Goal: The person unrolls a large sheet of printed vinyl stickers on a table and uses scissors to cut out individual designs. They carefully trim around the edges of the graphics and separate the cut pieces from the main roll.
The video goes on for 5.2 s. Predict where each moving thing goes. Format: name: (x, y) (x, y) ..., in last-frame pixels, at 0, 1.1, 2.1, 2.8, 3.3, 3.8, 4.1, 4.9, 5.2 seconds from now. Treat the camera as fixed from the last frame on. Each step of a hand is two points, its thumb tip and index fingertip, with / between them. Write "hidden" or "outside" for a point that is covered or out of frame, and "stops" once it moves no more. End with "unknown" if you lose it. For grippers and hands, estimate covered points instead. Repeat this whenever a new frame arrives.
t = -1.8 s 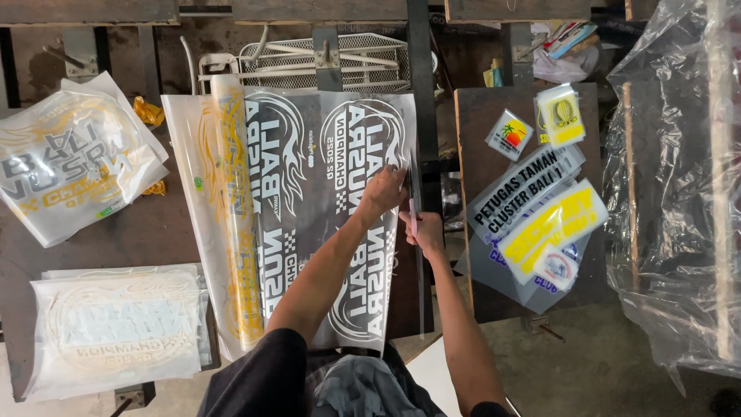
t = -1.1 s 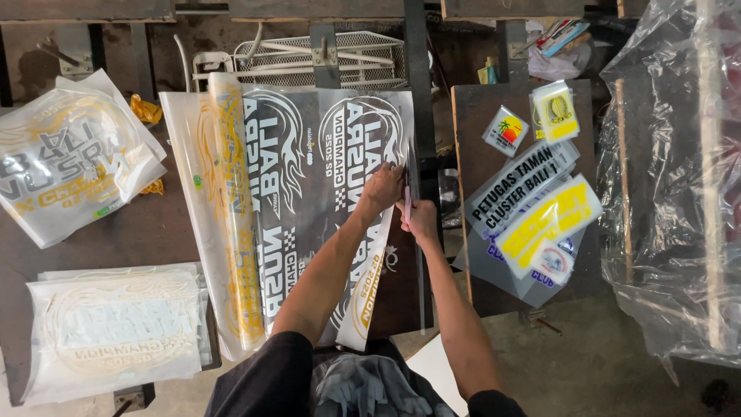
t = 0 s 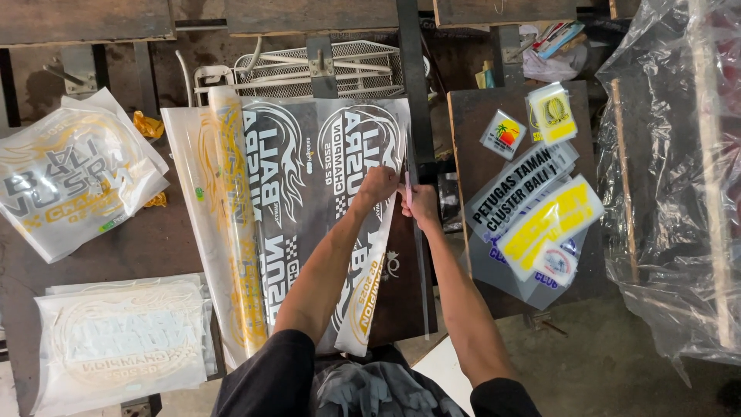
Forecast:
pink-handled scissors: (408, 177) (406, 154) (406, 155) (407, 148) (446, 226) (440, 237) (443, 237) (437, 266) (453, 257)
roll of translucent Bali Nusra printed film: (289, 224) (290, 213) (298, 214) (302, 220) (312, 241) (313, 253) (309, 255) (308, 253) (323, 244)
thin clear film strip: hidden hidden hidden hidden (433, 245) (436, 255) (443, 274) hidden hidden
left hand: (396, 178)/(397, 182) (410, 155)/(401, 176) (408, 151)/(401, 174) (407, 153)/(401, 173) (409, 242)/(414, 222) (411, 306)/(416, 264) (412, 303)/(412, 262) (329, 352)/(325, 317) (345, 359)/(343, 314)
right hand: (394, 186)/(401, 198) (394, 164)/(400, 177) (400, 165)/(398, 173) (402, 166)/(400, 173) (426, 246)/(449, 249) (429, 260)/(438, 260) (438, 263)/(448, 257) (425, 282)/(433, 280) (441, 271)/(450, 270)

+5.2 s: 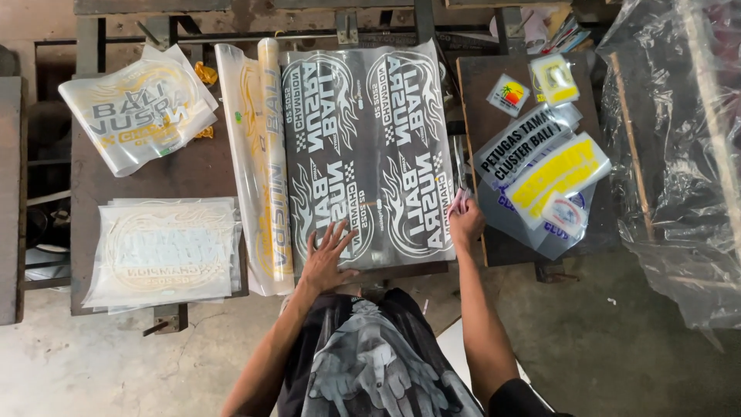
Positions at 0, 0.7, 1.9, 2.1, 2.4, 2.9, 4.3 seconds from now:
pink-handled scissors: (460, 192) (446, 228) (397, 295) (394, 296) (394, 297) (390, 291) (384, 277)
left hand: (357, 274)/(357, 230) (372, 267)/(385, 254) (377, 266)/(381, 259) (376, 267)/(379, 261) (375, 264)/(374, 267) stops
right hand: (449, 205)/(457, 205) (426, 239)/(437, 245) (387, 302)/(394, 327) (384, 303)/(390, 326) (383, 303)/(390, 325) (379, 300)/(387, 321) (369, 284)/(383, 303)

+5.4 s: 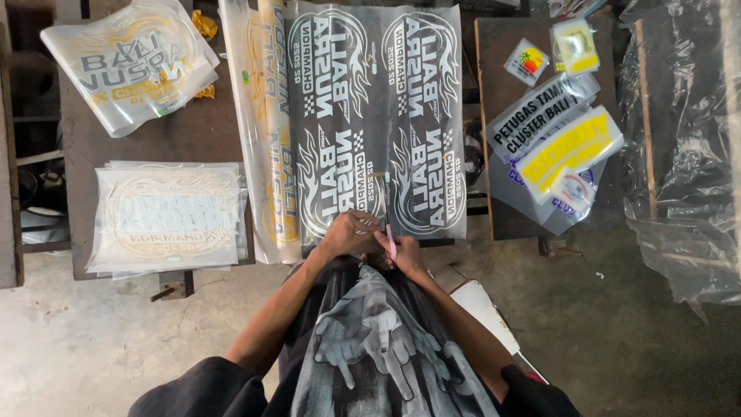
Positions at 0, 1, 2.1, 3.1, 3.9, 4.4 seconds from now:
pink-handled scissors: (388, 228) (384, 206) (385, 211) (381, 206) (382, 187) (381, 175)
left hand: (374, 234)/(379, 231) (374, 229)/(378, 225) (366, 209)/(372, 202) (364, 209)/(366, 207) stops
right hand: (373, 235)/(386, 254) (369, 208)/(381, 230) (373, 209)/(379, 235) (365, 209)/(375, 228) (367, 185)/(378, 210) (366, 172)/(376, 199)

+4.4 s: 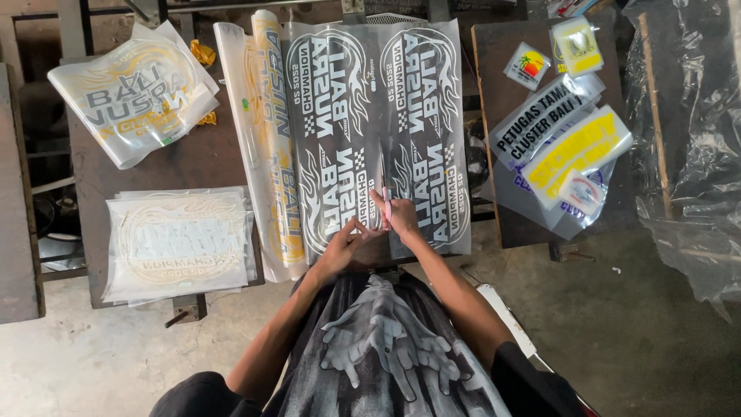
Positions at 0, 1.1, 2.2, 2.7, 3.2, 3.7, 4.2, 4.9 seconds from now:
pink-handled scissors: (384, 195) (393, 182) (382, 177) (385, 166) (385, 154) (385, 145) (383, 138) (379, 132)
left hand: (370, 232)/(372, 231) (384, 178)/(372, 155) (375, 163)/(377, 163) stops
right hand: (369, 193)/(381, 218) (385, 194)/(395, 205) (370, 185)/(378, 198) (373, 175)/(384, 188) (375, 164)/(385, 178) (376, 154)/(384, 169) (370, 145)/(382, 162) (364, 138)/(378, 157)

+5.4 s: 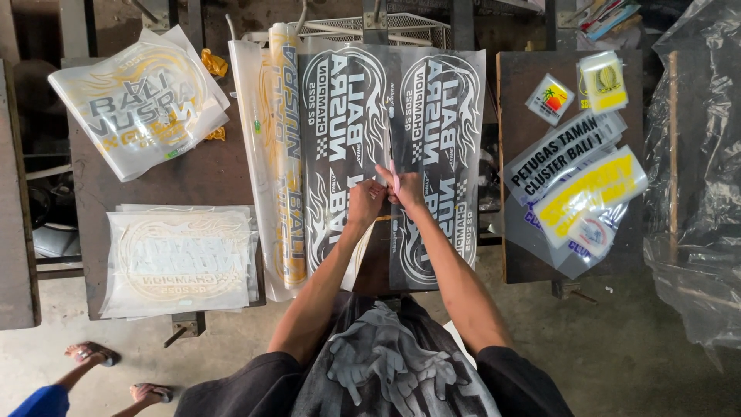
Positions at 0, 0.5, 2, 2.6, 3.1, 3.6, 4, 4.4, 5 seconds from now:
pink-handled scissors: (391, 163) (390, 159) (390, 139) (389, 127) (389, 113) (389, 104) (388, 91) (396, 75) (440, 227)
roll of translucent Bali Nusra printed film: (355, 164) (354, 166) (359, 164) (358, 162) (356, 161) (351, 155) (349, 161) (308, 163) (318, 172)
left hand: (383, 191)/(384, 190) (384, 192)/(383, 189) (386, 193)/(384, 190) (387, 192)/(382, 190) (388, 195)/(379, 192) (380, 135)/(373, 121) (378, 135)/(374, 138) (378, 135)/(376, 135) (400, 171)/(395, 176)
right hand: (375, 168)/(389, 189) (373, 157)/(383, 183) (371, 137)/(385, 162) (373, 125)/(383, 152) (372, 107)/(382, 135) (372, 102)/(383, 127) (369, 89)/(380, 121) (375, 71)/(384, 103) (437, 259)/(452, 252)

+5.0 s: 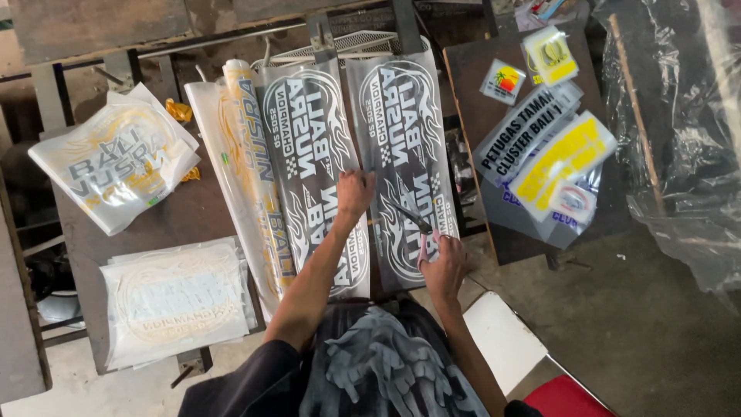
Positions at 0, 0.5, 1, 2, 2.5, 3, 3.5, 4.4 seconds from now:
pink-handled scissors: (417, 221) (426, 247) (463, 222) (446, 129) (411, 268) (389, 256) stops
translucent film panel with two Bali Nusra designs: (403, 169) (407, 172) (407, 170) (368, 192) (373, 177) (374, 181) (373, 181) (376, 196)
left hand: (371, 175)/(368, 181) (406, 221)/(401, 216) (380, 192)/(368, 191) (380, 231)/(373, 221) (377, 211)/(379, 210) (376, 224)/(375, 223) (379, 225)/(377, 226) (380, 237)/(377, 238)
right hand: (420, 252)/(433, 243) (428, 267)/(437, 260) (448, 244)/(461, 243) (443, 158)/(454, 157) (397, 282)/(415, 301) (374, 259)/(386, 280) stops

